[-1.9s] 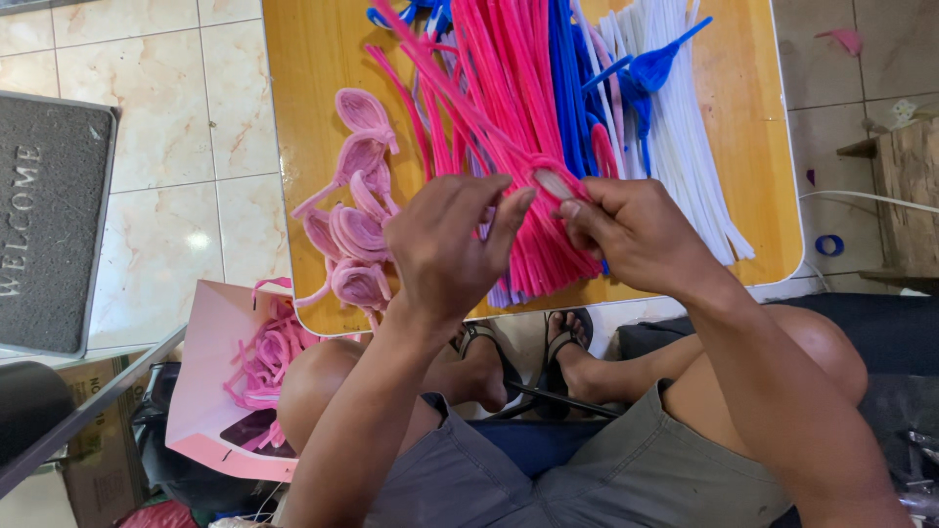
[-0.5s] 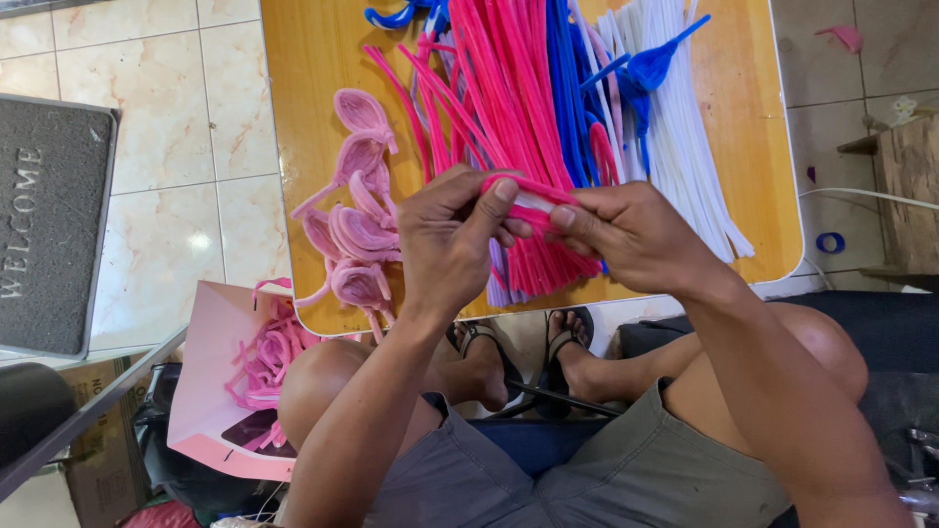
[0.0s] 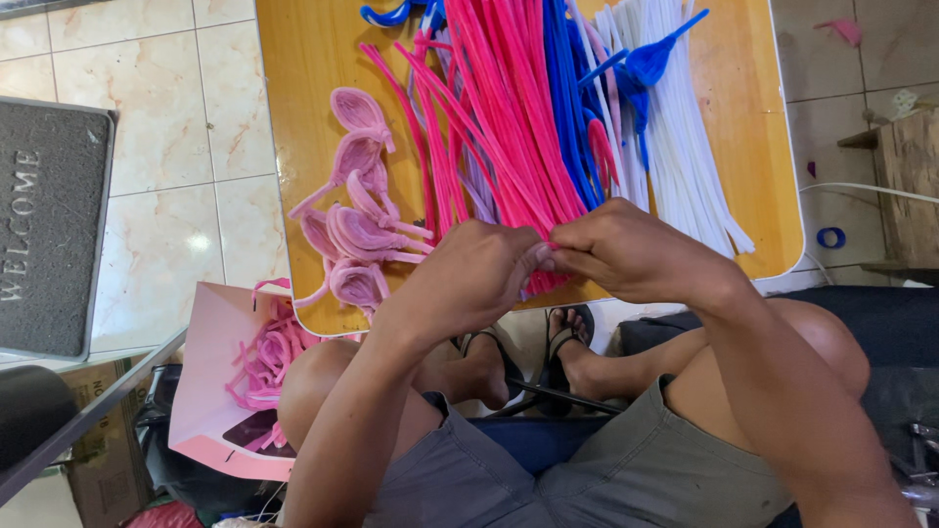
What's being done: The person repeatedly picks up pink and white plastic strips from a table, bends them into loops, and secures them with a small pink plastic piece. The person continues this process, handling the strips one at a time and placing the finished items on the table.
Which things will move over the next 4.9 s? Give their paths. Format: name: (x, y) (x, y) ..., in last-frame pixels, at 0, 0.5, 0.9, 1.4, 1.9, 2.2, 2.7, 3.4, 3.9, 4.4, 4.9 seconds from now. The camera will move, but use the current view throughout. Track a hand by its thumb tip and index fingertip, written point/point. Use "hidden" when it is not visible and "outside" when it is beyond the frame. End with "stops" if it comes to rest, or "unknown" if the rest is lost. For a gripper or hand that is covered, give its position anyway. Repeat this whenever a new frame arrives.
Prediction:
pink and white pipe-cleaner petal: (537, 255) (549, 234) (561, 239) (556, 246) (545, 242) (549, 248) (544, 255) (545, 262) (541, 249) (554, 243) (559, 236)
left hand: (539, 249)/(522, 270) (540, 234)/(538, 255) (550, 236)/(548, 267) (551, 259)/(540, 271) (549, 251)/(556, 243) (574, 257)/(554, 222) (545, 266)/(556, 215) (555, 288)/(573, 181) (569, 261)/(559, 208) (550, 236)/(547, 240) (547, 239)/(549, 247)
right hand: (554, 253)/(550, 267) (557, 243)/(540, 222) (587, 223)/(568, 221) (589, 219)/(576, 222) (558, 240)/(559, 233) (564, 232)/(578, 239) (568, 274)/(562, 246) (578, 232)/(573, 219) (564, 246)/(554, 235) (562, 236)/(565, 239) (574, 225)/(571, 240)

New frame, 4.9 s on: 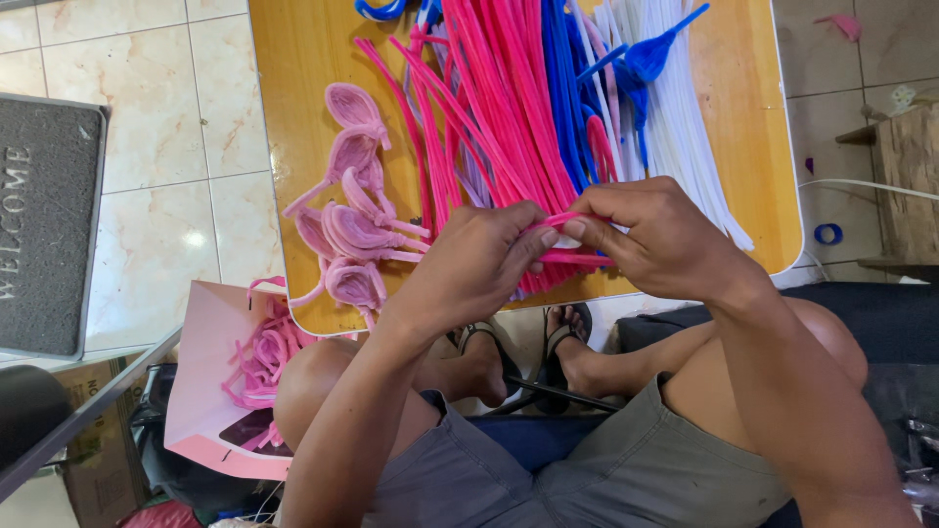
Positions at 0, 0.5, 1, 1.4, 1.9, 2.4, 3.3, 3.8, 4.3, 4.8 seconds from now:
pink and white pipe-cleaner petal: (558, 233) (554, 228) (548, 236) (538, 234) (525, 234) (530, 233) (522, 193) (553, 237) (577, 252) (550, 205)
left hand: (546, 236)/(548, 244) (551, 233)/(545, 244) (546, 238)/(542, 251) (552, 235)/(550, 246) (548, 235)/(553, 244) (542, 236)/(546, 251) (517, 199)/(520, 196) (557, 248)/(563, 249) (571, 258)/(585, 253) (532, 207)/(546, 197)
right hand: (573, 222)/(570, 237) (568, 233)/(560, 233) (578, 232)/(555, 235) (563, 236)/(555, 237) (560, 238)/(548, 234) (558, 237)/(552, 237) (532, 240)/(533, 246) (555, 227)/(568, 247) (580, 226)/(590, 235) (554, 205)/(559, 220)

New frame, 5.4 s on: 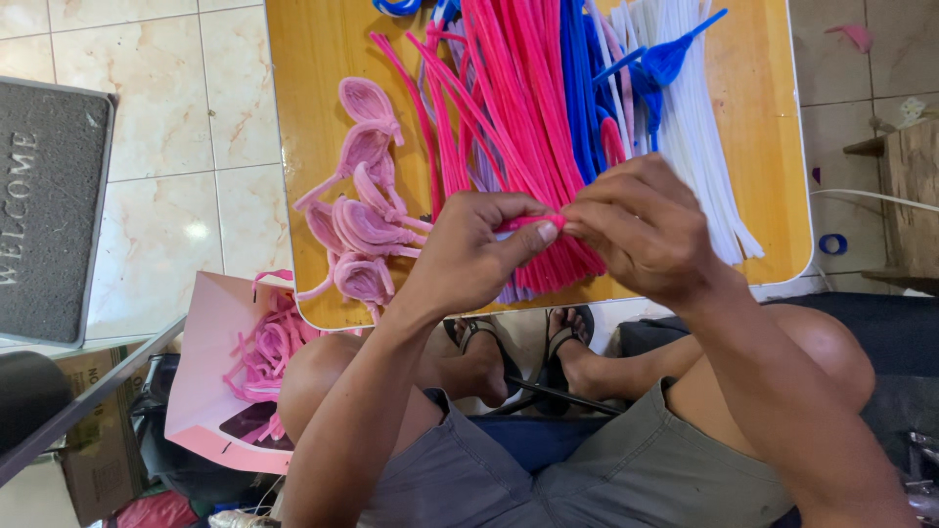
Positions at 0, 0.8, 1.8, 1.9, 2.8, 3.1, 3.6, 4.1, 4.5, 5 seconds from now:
pink and white pipe-cleaner petal: (534, 221) (531, 217) (546, 198) (548, 196) (576, 195) (557, 210) (557, 202) (565, 205) (560, 226) (564, 233)
left hand: (552, 226)/(563, 232) (570, 224)/(563, 163) (565, 198)/(566, 164) (555, 192)/(557, 171) (562, 195)/(555, 183) (541, 195)/(523, 157) (544, 204)/(546, 184) (540, 197)/(544, 190) (529, 210)/(535, 219) (541, 204)/(546, 222)
right hand: (565, 216)/(566, 219) (581, 207)/(581, 226) (570, 196)/(557, 207) (568, 200)/(557, 211) (578, 185)/(594, 186) (580, 221)/(570, 186) (567, 231)/(568, 232) (566, 240)/(571, 234) (567, 264)/(570, 252) (589, 215)/(586, 236)

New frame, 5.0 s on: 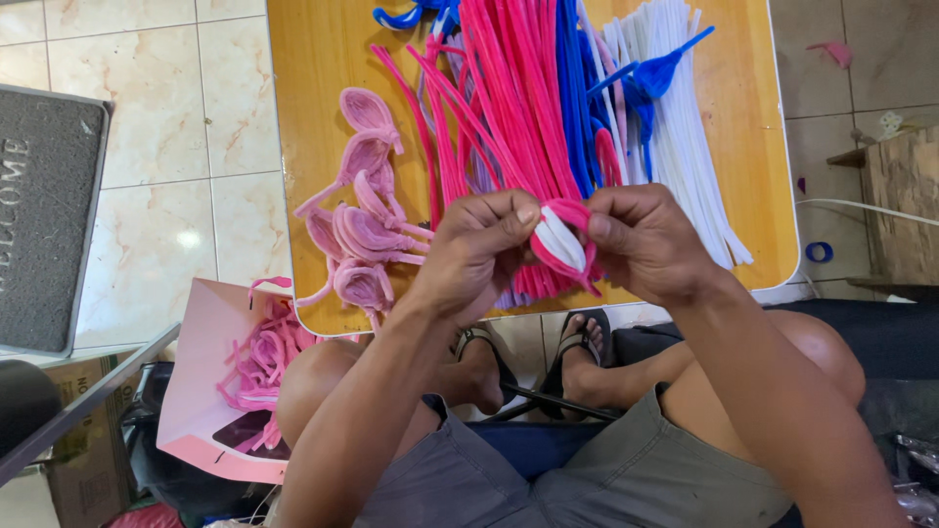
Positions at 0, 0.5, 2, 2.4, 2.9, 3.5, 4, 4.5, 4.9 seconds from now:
pink and white pipe-cleaner petal: (562, 239) (551, 210) (558, 214) (563, 239) (551, 197) (541, 195) (539, 182) (556, 174) (436, 110)
left hand: (540, 212)/(545, 229) (535, 187)/(543, 211) (566, 211)/(566, 192) (560, 227)/(568, 218) (537, 192)/(539, 174) (519, 186)/(528, 173) (501, 172)/(516, 172) (562, 200)/(554, 217) (450, 134)/(447, 165)
right hand: (586, 222)/(582, 242) (554, 248)/(567, 254) (547, 233)/(540, 254) (561, 253)/(547, 278) (561, 227)/(550, 227) (554, 229)/(559, 221) (551, 221)/(557, 214) (556, 233)/(569, 250) (568, 204)/(572, 187)

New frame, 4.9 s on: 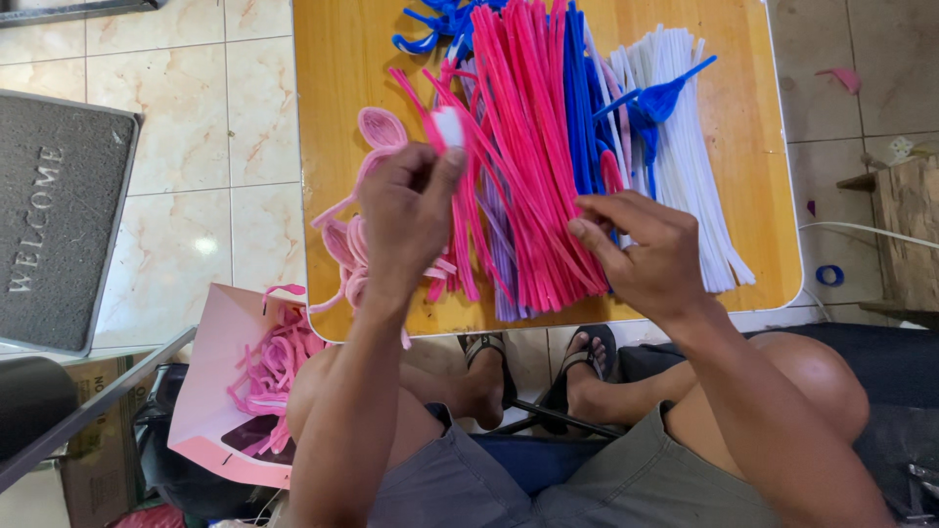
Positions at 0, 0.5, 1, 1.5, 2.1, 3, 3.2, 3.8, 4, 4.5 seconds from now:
pink and white pipe-cleaner petal: (448, 131) (428, 145) stops
pink pipe cleaner: hidden (582, 200) (567, 209) (638, 203) (564, 260) (545, 225) (544, 227) (523, 211) (550, 232) (528, 209)
left hand: (461, 153)/(457, 182) (409, 146)/(411, 129) (567, 224)/(556, 180) (547, 195)/(534, 165) (533, 191)/(525, 236) (522, 190)/(532, 180) (519, 189)/(532, 182) (510, 192)/(528, 189) (528, 259)/(554, 222) (535, 232)/(556, 200)
right hand: (571, 221)/(576, 205) (587, 200)/(590, 216) (577, 243)/(583, 227) (666, 234)/(650, 223) (591, 220)/(587, 200) (580, 226)/(551, 243) (591, 220)/(558, 244) (573, 251)/(560, 241) (627, 201)/(616, 202) (637, 169)/(638, 164)

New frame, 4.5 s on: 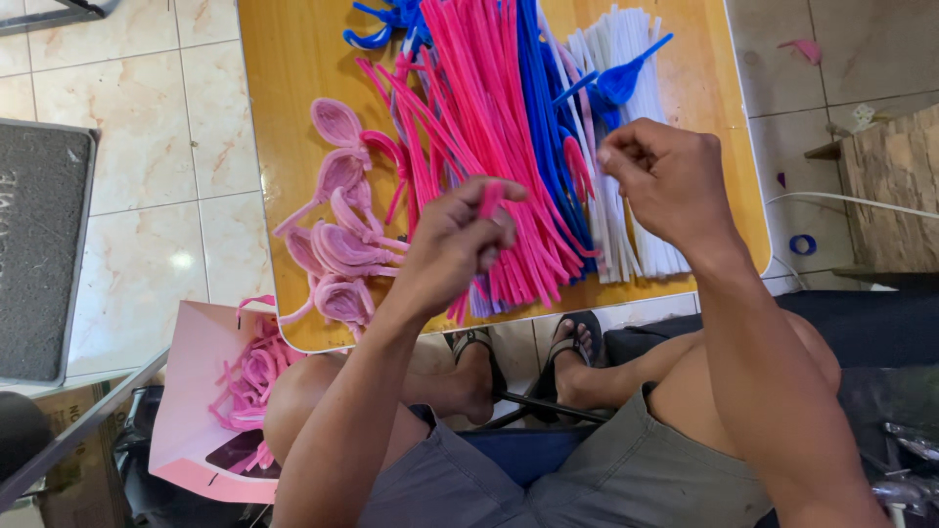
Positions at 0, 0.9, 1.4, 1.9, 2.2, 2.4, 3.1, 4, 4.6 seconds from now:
pink pipe cleaner: (491, 202) (375, 168) (406, 223) (473, 224) (439, 215) (415, 211) (520, 266) (440, 212) (431, 207)
white pipe cleaner: hidden (460, 242) (530, 184) (524, 244) (512, 218) (488, 205) (551, 261) (503, 229) (499, 216)
left hand: (501, 225)/(520, 191) (389, 144)/(421, 135) (376, 147)/(404, 136) (525, 206)/(527, 211) (491, 189)/(498, 183) (455, 174)/(469, 172) (545, 286)/(530, 298) (489, 195)/(503, 191) (493, 193)/(479, 169)
right hand: (600, 153)/(601, 149) (512, 351)/(491, 340) (629, 150)/(630, 158) (523, 236)/(531, 231) (550, 211)/(525, 231) (537, 225)/(512, 245) (545, 214)/(534, 200) (514, 242)/(512, 244) (569, 162)/(569, 153)

